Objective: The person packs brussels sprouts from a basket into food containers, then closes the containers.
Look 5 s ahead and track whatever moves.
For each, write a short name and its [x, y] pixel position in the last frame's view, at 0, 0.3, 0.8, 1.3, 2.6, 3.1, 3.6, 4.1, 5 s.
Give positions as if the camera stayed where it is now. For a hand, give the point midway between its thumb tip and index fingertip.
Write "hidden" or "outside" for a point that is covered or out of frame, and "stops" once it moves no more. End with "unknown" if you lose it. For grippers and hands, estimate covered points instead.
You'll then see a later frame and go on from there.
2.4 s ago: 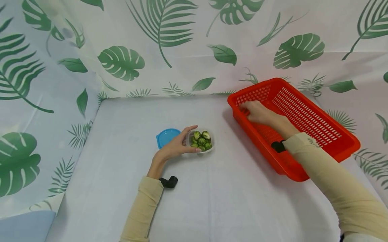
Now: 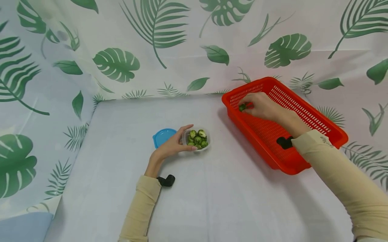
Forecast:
green brussels sprout: [242, 108] [240, 107] [232, 111] [221, 117] [201, 142] [200, 143] [201, 143] [199, 142] hidden
left hand: [201, 136] [201, 136] [201, 136] [201, 136] [201, 135] [201, 135] [202, 135] [201, 136] [179, 135]
right hand: [247, 110] [244, 110] [236, 113] [225, 120] [206, 145] [206, 145] [208, 146] [205, 143] [208, 138]

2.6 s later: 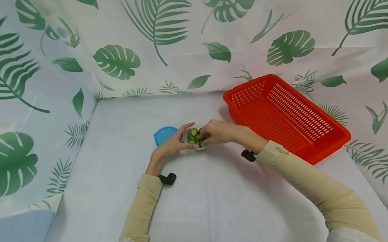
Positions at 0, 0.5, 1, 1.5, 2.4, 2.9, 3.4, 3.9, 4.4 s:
blue plastic container lid: [166, 136] [166, 136] [166, 136] [166, 136] [169, 137] [167, 139] [167, 138] [166, 133] [190, 124]
left hand: [202, 134] [202, 134] [203, 134] [203, 134] [180, 133] [178, 135] [174, 127] [175, 123] [197, 130]
right hand: [208, 144] [208, 144] [209, 145] [206, 141] [210, 136] stops

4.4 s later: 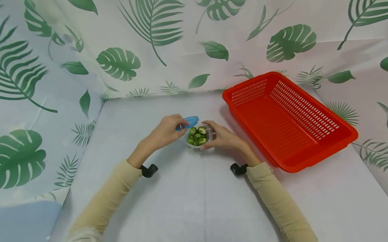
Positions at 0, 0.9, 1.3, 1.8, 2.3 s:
blue plastic container lid: [187, 123] [198, 134] stops
left hand: [194, 129] [205, 146] [191, 127] [192, 133] [192, 134]

